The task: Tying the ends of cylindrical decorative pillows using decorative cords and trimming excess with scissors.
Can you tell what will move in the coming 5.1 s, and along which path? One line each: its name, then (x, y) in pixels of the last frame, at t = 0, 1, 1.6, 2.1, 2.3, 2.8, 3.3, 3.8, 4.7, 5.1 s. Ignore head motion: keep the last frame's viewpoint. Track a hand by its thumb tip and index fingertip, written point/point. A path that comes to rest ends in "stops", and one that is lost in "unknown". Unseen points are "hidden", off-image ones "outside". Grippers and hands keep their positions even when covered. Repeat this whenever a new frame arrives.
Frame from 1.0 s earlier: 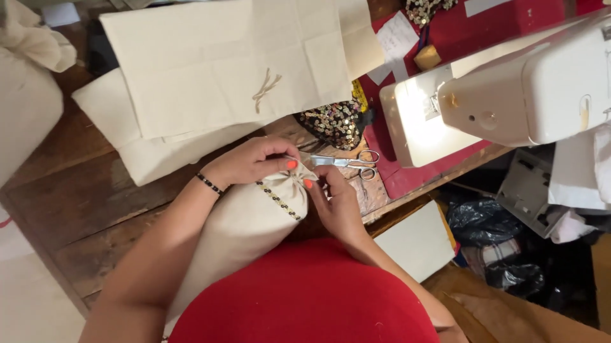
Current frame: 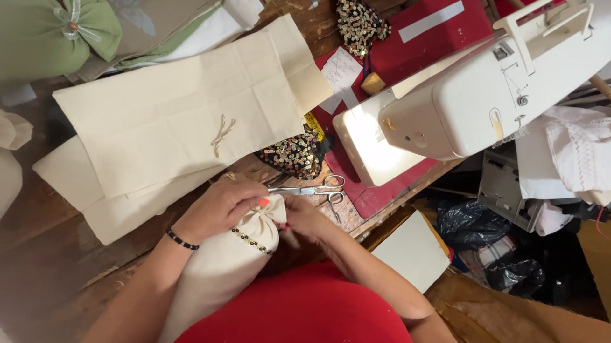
cream cylindrical pillow with black and gold trim: (218, 267) (213, 274) (209, 277) (211, 280) (214, 281) (215, 275) (212, 275) (205, 276) (206, 279) (200, 273)
left hand: (262, 198)/(275, 199) (255, 188)/(258, 186) (262, 198)/(268, 196) (263, 222)/(269, 216) (268, 230)/(270, 224) (268, 225)/(276, 204) (251, 195)/(267, 186) (259, 206)/(275, 202) (266, 203)/(267, 209) (265, 197)/(268, 204)
right hand: (270, 206)/(269, 213) (273, 217)/(278, 217) (281, 224)/(277, 221) (282, 195)/(277, 176) (262, 203)/(263, 197) (270, 189)/(267, 203) (286, 212)/(282, 195) (283, 219)/(280, 216) (285, 238)/(286, 235) (279, 213)/(281, 211)

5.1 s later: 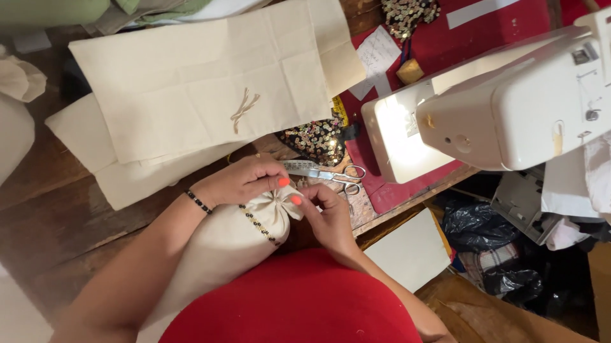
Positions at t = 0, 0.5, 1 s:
left hand: (286, 180)/(287, 187) (284, 176)/(280, 177) (226, 296)/(181, 211)
right hand: (297, 198)/(299, 196) (297, 213)/(299, 202) (315, 206)/(309, 188)

